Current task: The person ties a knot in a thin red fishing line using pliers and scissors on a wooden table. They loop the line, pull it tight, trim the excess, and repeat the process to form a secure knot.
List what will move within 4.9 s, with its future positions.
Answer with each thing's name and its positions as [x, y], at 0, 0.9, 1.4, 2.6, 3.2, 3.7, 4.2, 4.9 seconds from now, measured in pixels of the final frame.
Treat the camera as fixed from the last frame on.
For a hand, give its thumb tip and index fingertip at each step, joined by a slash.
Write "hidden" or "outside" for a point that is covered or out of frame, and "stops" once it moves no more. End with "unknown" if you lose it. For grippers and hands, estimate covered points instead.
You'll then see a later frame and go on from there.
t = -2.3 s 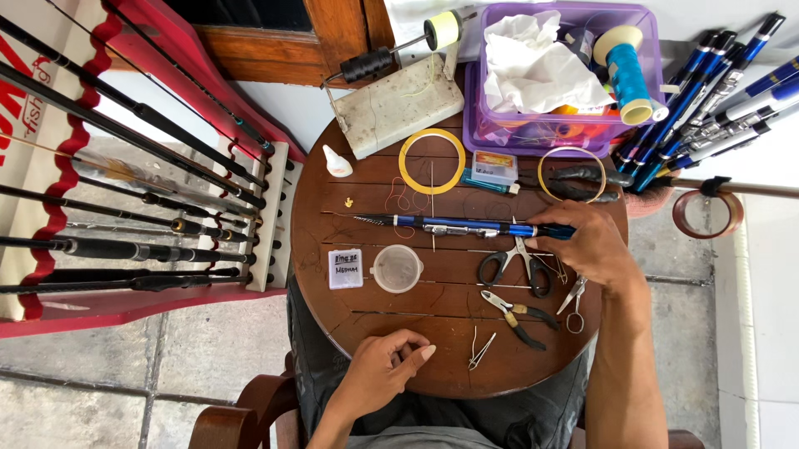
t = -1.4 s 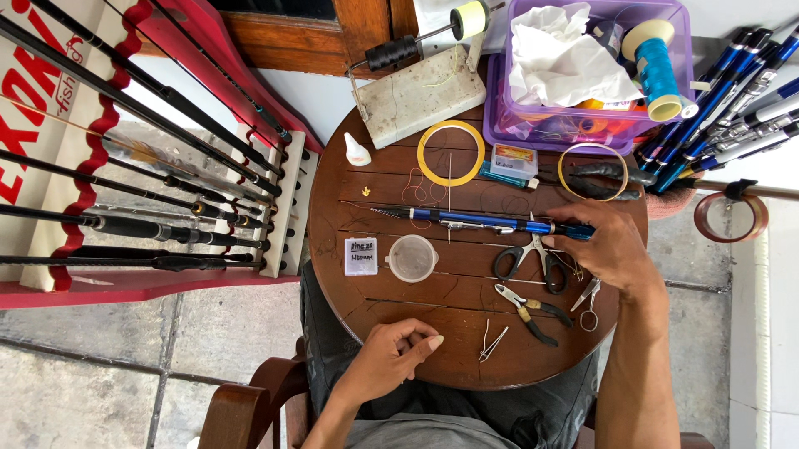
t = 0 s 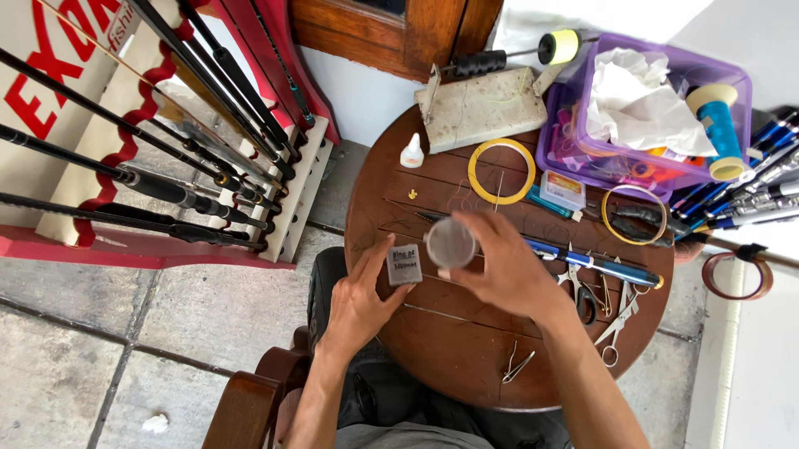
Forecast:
blue telescopic fishing rod: [539, 248] [539, 248] [539, 248] [531, 246] [527, 256] [512, 309] [447, 333] [435, 361]
round clear plastic container: [451, 243] [438, 182] stops
left hand: [409, 286]/[396, 236] [406, 289]/[385, 241] [372, 273]/[365, 255] [443, 315]/[443, 305] [442, 312]/[442, 305] [447, 281]/[463, 258] [430, 272]/[445, 260] [453, 314]/[467, 320]
right hand: [448, 275]/[451, 215] [457, 220]/[487, 162] [566, 266]/[579, 243] [602, 284]/[592, 253] [594, 288]/[586, 267] [563, 375]/[560, 338] [483, 423]/[455, 406] [545, 330]/[558, 313]

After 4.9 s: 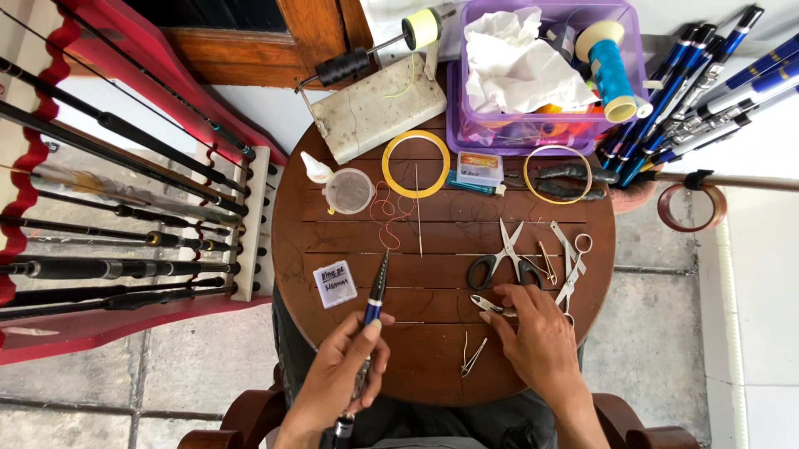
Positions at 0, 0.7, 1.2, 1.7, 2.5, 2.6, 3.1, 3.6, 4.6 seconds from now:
blue telescopic fishing rod: [358, 380] [377, 386] [364, 385] [368, 390] [369, 406] [368, 406] [371, 406] [361, 405] [363, 386]
cutting pliers with black and yellow handles: [502, 312] [519, 316] stops
thin dark thread: [481, 222] [482, 223] [530, 213] [415, 375] [449, 375] [453, 379] [442, 383] [423, 387] [494, 226]
left hand: [375, 325]/[397, 326] [397, 332]/[416, 336] [379, 328]/[404, 331] [398, 338]/[431, 330] [398, 359]/[434, 399] [398, 357]/[434, 396] [400, 358]/[441, 357] [392, 354]/[435, 375] [396, 334]/[433, 352]
right hand: [489, 314]/[499, 293] [491, 235]/[493, 226] [535, 211]/[533, 206] [417, 376]/[425, 378] [453, 373]/[456, 377] [455, 378]/[458, 384] [446, 389]/[443, 388] [427, 394]/[428, 392] [504, 231]/[503, 228]

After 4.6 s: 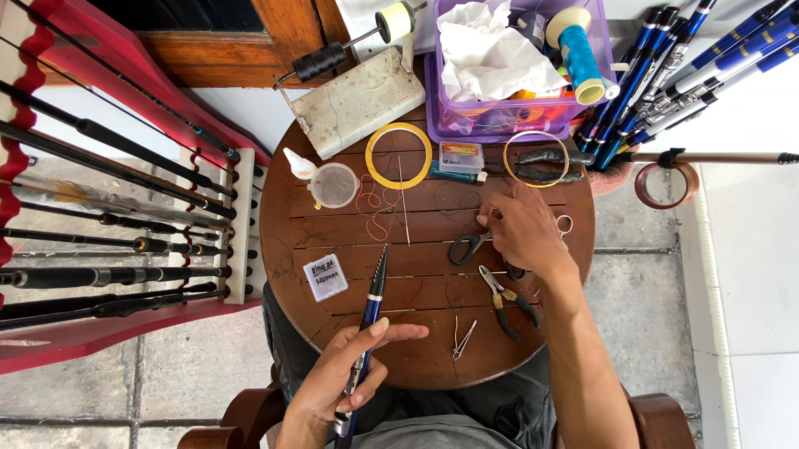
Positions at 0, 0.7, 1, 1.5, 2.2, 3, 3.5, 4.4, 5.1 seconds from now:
blue telescopic fishing rod: [356, 374] [360, 371] [356, 370] [355, 371] [328, 383] [294, 383] [313, 386] [245, 388] [255, 395]
thin dark thread: [477, 215] [516, 196] [491, 188] [576, 183] [510, 173] [561, 169] [545, 192] [518, 232] [494, 195]
left hand: [385, 322]/[422, 338] [389, 314]/[425, 325] [385, 313]/[421, 326] [383, 314]/[416, 324] [348, 325]/[393, 329] [303, 332]/[348, 321] [329, 337]/[376, 327] [236, 330]/[286, 307] [255, 345]/[312, 322]
right hand: [486, 219]/[486, 216] [525, 190]/[522, 189] [493, 183]/[498, 185] [601, 180]/[617, 150] [514, 177]/[520, 152] [564, 159]/[572, 157] [471, 234]/[461, 230] [521, 226]/[519, 234] [499, 193]/[497, 204]

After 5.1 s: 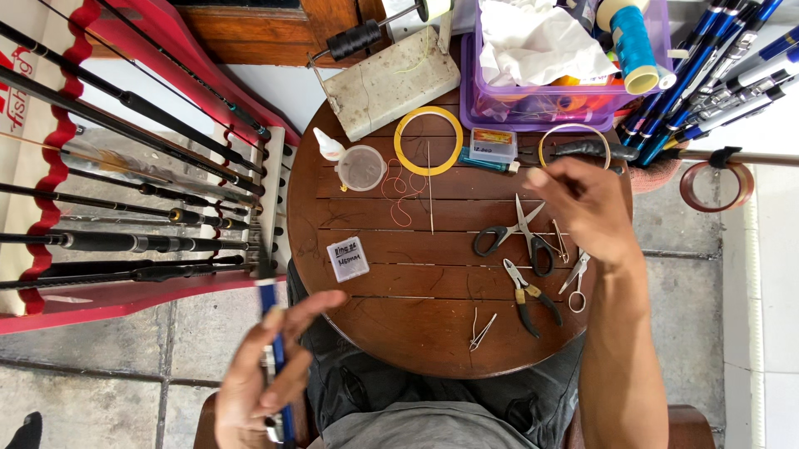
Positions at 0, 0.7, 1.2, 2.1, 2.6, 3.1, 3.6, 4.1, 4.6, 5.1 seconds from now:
blue telescopic fishing rod: [275, 362] [339, 351] [327, 364] [350, 363] [375, 372] [393, 388] [393, 377] [402, 371] [408, 368] [401, 355]
thin dark thread: [526, 182] [477, 238] [440, 281] [439, 255] [478, 247] [452, 283] [448, 275] [464, 267] [474, 237] [472, 221]
left hand: [277, 314]/[332, 297] [361, 301]/[410, 302] [348, 314]/[396, 315] [375, 311]/[406, 317] [387, 318]/[410, 328] [415, 335]/[430, 355] [424, 343]/[436, 357] [435, 339]/[442, 351] [441, 338]/[431, 355] [448, 316]/[414, 336]
right hand: [531, 180]/[528, 192] [434, 243]/[409, 226] [441, 285]/[445, 295] [438, 256]/[450, 243] [483, 251]/[484, 256] [455, 290]/[454, 290] [453, 280]/[447, 279] [469, 269]/[460, 269] [481, 235]/[471, 242] [476, 221]/[467, 225]

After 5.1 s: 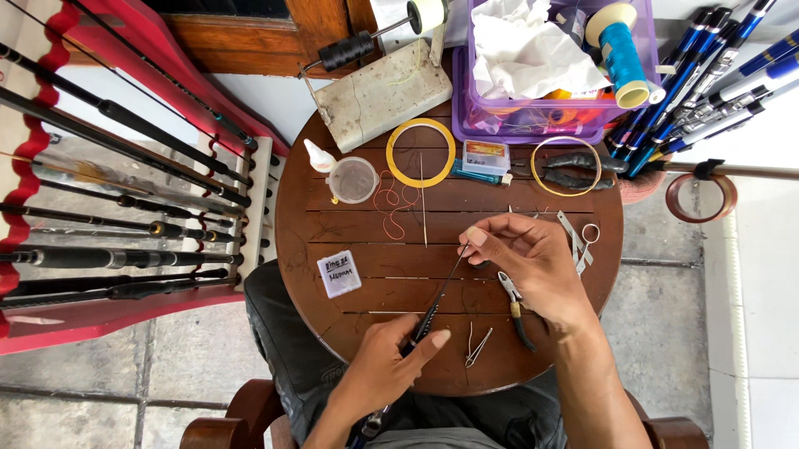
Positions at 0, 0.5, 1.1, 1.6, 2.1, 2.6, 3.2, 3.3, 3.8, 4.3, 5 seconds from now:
blue telescopic fishing rod: [397, 374] [404, 370] [389, 361] [401, 370] [402, 370] [415, 362] [426, 354] [428, 354] [438, 355] [428, 367] [417, 376]
thin dark thread: [468, 234] [486, 232] [448, 239] [454, 255] [476, 281] [468, 285] [469, 290] [469, 290] [479, 288] [478, 289] [469, 297]
left hand: [444, 332]/[409, 353] [458, 318]/[454, 331] [439, 316]/[436, 319] [447, 291]/[447, 276] [452, 281]/[452, 279] [460, 290]/[459, 273] [464, 296]/[448, 265] [468, 299]/[454, 269] [469, 299]/[473, 280] [472, 303]/[473, 273] [455, 318]/[464, 291]
right hand: [472, 234]/[463, 239] [491, 238]/[483, 230] [451, 240]/[444, 241] [458, 262]/[451, 256] [480, 289]/[480, 289] [476, 296]/[475, 288] [479, 296]/[478, 286] [477, 296]/[480, 286] [485, 298]/[487, 291] [490, 310]/[508, 251] [488, 307]/[473, 280]

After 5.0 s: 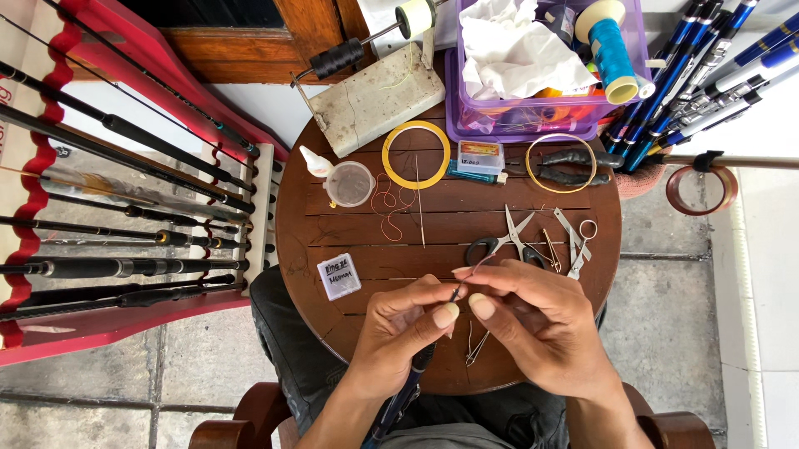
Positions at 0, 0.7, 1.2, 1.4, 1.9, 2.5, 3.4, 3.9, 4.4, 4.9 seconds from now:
blue telescopic fishing rod: [412, 374] [401, 395] [413, 376] [412, 378] [415, 380] [417, 380] [419, 380] [419, 379] [417, 379] [427, 356]
left hand: [449, 316]/[457, 289] [458, 308]/[460, 286] [444, 285]/[454, 286] [446, 285]/[451, 286] [448, 286]/[452, 284] [446, 285]/[452, 283] [453, 285]/[456, 288] [454, 286]/[457, 289] [457, 291]/[459, 281] [463, 303]/[458, 282]
right hand: [478, 304]/[462, 278] [465, 293]/[466, 281] [464, 292]/[467, 283] [477, 291]/[478, 291] [479, 290]/[483, 289] [478, 291]/[481, 287] [481, 294]/[481, 299] [474, 301]/[473, 296] stops

